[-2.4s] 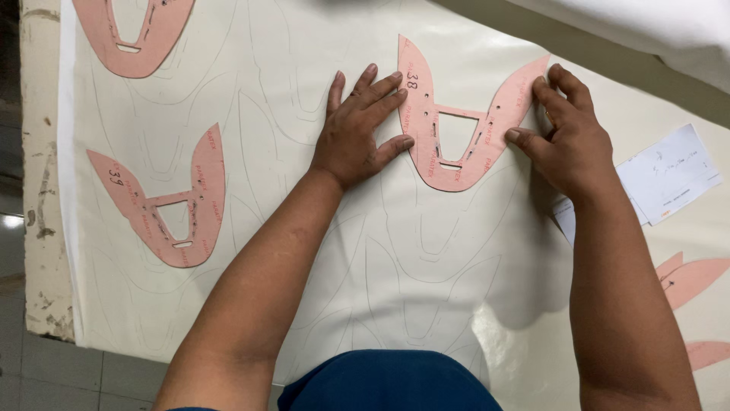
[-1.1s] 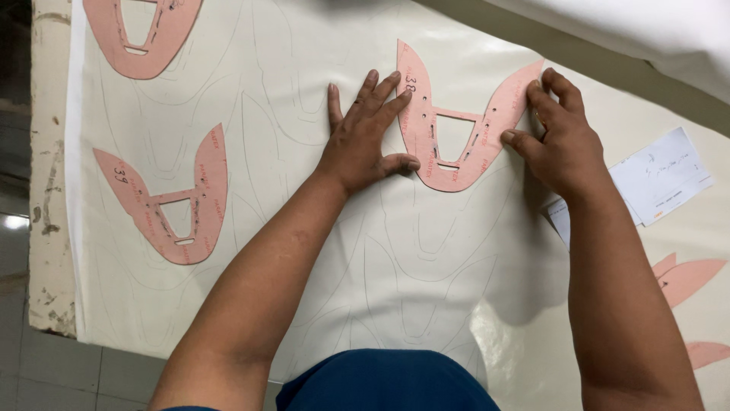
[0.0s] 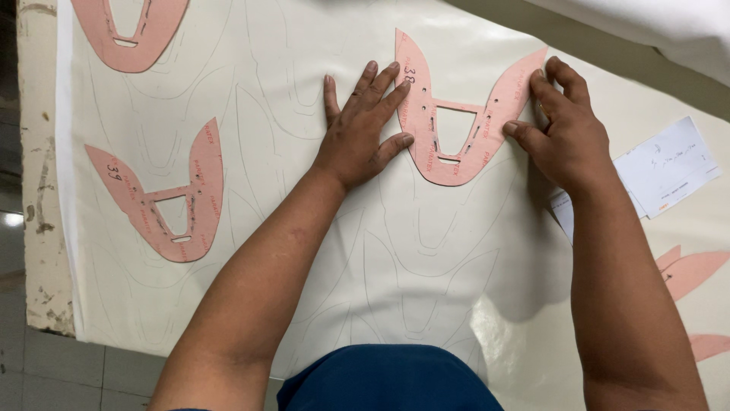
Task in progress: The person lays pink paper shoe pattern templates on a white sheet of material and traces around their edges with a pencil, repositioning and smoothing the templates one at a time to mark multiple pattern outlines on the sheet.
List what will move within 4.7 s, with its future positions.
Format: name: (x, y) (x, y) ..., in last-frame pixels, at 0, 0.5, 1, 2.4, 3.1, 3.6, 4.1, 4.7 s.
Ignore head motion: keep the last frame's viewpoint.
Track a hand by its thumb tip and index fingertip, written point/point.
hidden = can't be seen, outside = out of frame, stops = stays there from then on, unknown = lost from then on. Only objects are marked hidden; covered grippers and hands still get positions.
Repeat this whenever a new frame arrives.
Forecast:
pink shoe template marked 38: (457, 106) (459, 103) (465, 104) (480, 107) (470, 102) stops
thin yellow pencil: hidden hidden hidden (419, 24) (456, 48) (467, 93) (466, 151) (519, 95)
left hand: (412, 141)/(406, 85) (413, 140)/(411, 82) (449, 136)/(442, 95) (442, 145)/(442, 113) (434, 125)/(435, 98) (425, 125)/(431, 112) (423, 130)/(430, 110) (432, 134)/(475, 106)
right hand: (508, 130)/(535, 81) (509, 127)/(534, 79) (518, 47)/(507, 45) (412, 6)/(412, 10) (446, 44)/(451, 41) (475, 94)/(477, 91) (475, 151)/(477, 149) (520, 92)/(523, 92)

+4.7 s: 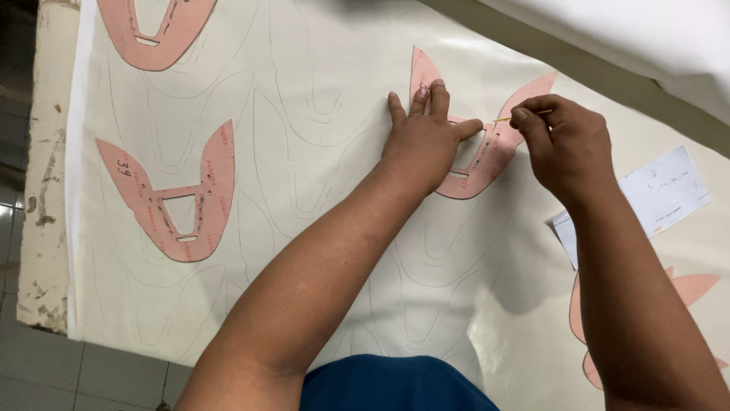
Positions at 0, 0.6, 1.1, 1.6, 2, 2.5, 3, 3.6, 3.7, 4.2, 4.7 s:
thin yellow pencil: (519, 116) (559, 72) (581, 65) (530, 158) (467, 198) (484, 182) (502, 166) (434, 142) (425, 135) (507, 67) (461, 169)
left hand: (433, 149)/(475, 125) (429, 149)/(476, 123) (428, 148)/(476, 124) (425, 146)/(473, 121) (427, 140)/(473, 118) (433, 133)/(440, 105) (446, 156)/(434, 109) (492, 175)/(477, 150) (475, 182)/(470, 157) (439, 165)/(437, 156) (428, 163)/(427, 142)
right hand: (520, 113)/(522, 114) (560, 69)/(560, 74) (587, 62)/(587, 62) (524, 158)/(528, 158) (462, 199)/(466, 195) (464, 191)/(469, 188) (498, 168)/(501, 164) (433, 151)/(431, 154) (432, 133)/(430, 137) (502, 56)/(500, 60) (473, 166)/(469, 162)

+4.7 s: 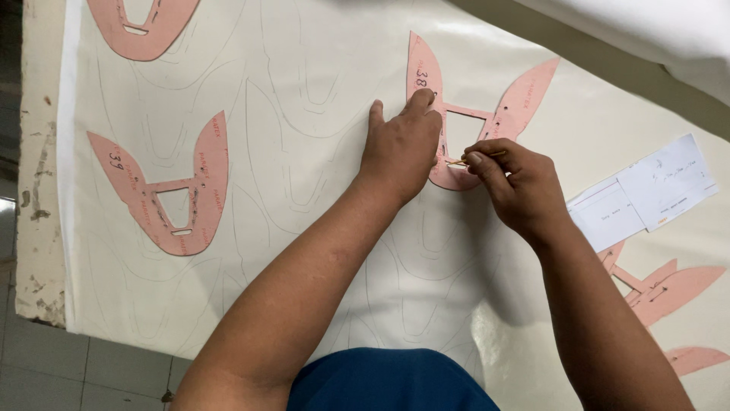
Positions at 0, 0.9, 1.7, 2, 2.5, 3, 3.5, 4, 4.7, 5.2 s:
thin yellow pencil: (462, 161) (504, 149) (504, 142) (538, 121) (534, 121) (540, 106) (498, 126) (457, 146) (466, 113) (467, 95)
left hand: (429, 155)/(428, 133) (434, 174)/(429, 133) (432, 175)/(430, 128) (433, 174)/(430, 125) (433, 174)/(429, 126) (435, 174)/(431, 122) (437, 162)/(435, 124) (436, 174)/(430, 126) (433, 173)/(427, 125) (438, 174)/(433, 119)
right hand: (474, 158)/(470, 153) (498, 150)/(501, 146) (493, 146)/(500, 139) (535, 116)/(529, 117) (528, 118)/(527, 120) (530, 102)/(532, 102) (456, 138)/(453, 128) (460, 151)/(460, 142) (459, 116)/(455, 112) (462, 93)/(460, 93)

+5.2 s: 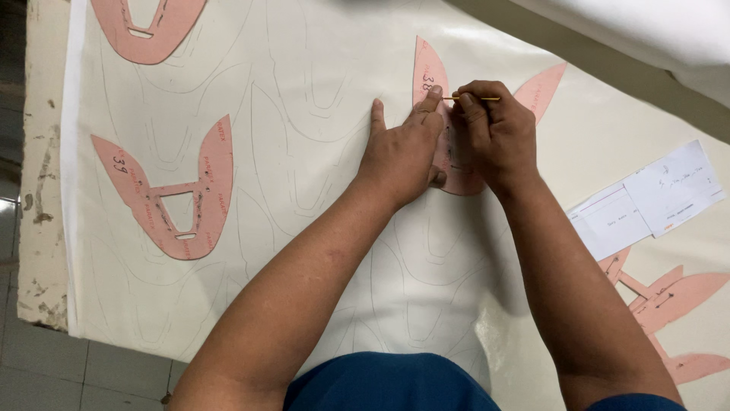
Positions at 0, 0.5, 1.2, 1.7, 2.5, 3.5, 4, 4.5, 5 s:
pink shoe template marked 38: (472, 116) (453, 113) (370, 113) (371, 116) (371, 117) (371, 109) (372, 162) stops
thin yellow pencil: (470, 98) (529, 140) (495, 187) (503, 183) (500, 195) (466, 260) (453, 320) (456, 296) (479, 296)
large white sheet of material: (370, 205) (370, 205) (370, 205) (370, 205) (370, 205) (370, 205) (370, 205) (370, 205) (389, 251)
left hand: (441, 177)/(436, 122) (422, 166)/(411, 115) (368, 165)/(344, 122) (369, 167)/(346, 125) (371, 168)/(347, 125) (367, 142)/(345, 98) (378, 250)/(383, 207) (344, 320)/(353, 289) (347, 322)/(352, 282)
right hand: (465, 97)/(463, 96) (539, 132)/(528, 133) (477, 181)/(488, 179) (481, 181)/(484, 174) (476, 195)/(478, 190) (446, 262)/(445, 257) (433, 314)/(435, 307) (440, 287)/(444, 285) (463, 288)/(466, 284)

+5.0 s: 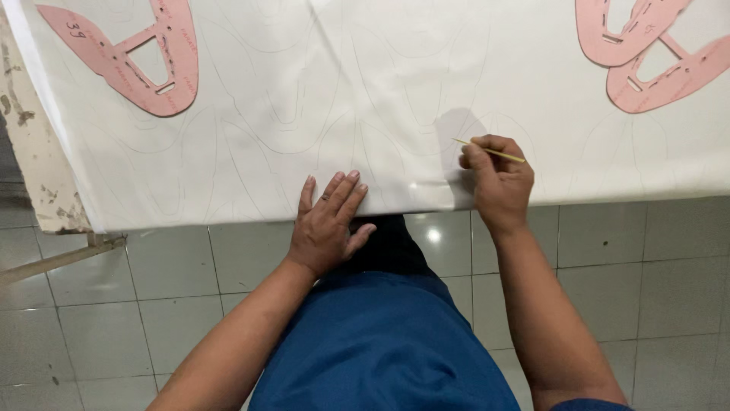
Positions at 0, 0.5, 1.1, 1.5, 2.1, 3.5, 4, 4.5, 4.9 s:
thin yellow pencil: (490, 151) (494, 106) (498, 75) (486, 119) hidden hidden hidden hidden hidden
large white sheet of material: (382, 103) (392, 111) (395, 101) (394, 65) (410, 44) (432, 79) stops
pink shoe template marked 37: (625, 25) (625, 25) (625, 25) (625, 25) (625, 25) (703, 3) (691, 32) (726, 76) (549, 88)
left hand: (371, 227)/(363, 186) (374, 177)/(374, 138) (378, 147)/(379, 105) (361, 167)/(360, 129) (360, 142)/(321, 114) (434, 162)/(421, 125) (369, 150)/(347, 122) (402, 147)/(381, 117) (454, 138)/(441, 96)
right hand: (472, 150)/(474, 145) (471, 107)/(483, 72) (466, 68)/(491, 31) (449, 123)/(483, 80) (582, 219)/(571, 197) (548, 112)/(558, 73) (555, 121)/(565, 93) (567, 158)/(583, 127) (526, 74)/(521, 44)

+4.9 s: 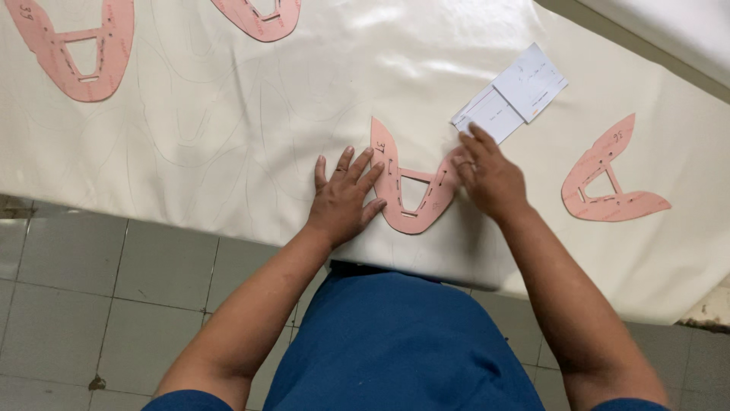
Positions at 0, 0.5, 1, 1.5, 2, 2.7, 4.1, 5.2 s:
thin yellow pencil: hidden hidden hidden (454, 192) (478, 170) stops
pink shoe template marked 37: (416, 176) (425, 166) (486, 123) (454, 152) (428, 163) stops
white paper slip: (509, 96) (575, 110) stops
left hand: (384, 203)/(381, 165) (381, 207)/(371, 160) (368, 194)/(363, 154) (375, 199)/(369, 167) (377, 197)/(375, 157) (377, 197)/(369, 150) (382, 204)/(376, 156) (388, 214)/(376, 158)
right hand: (451, 167)/(451, 143) (464, 181)/(483, 152) (477, 178)/(493, 157) (441, 203)/(467, 180) (458, 186)/(476, 153) stops

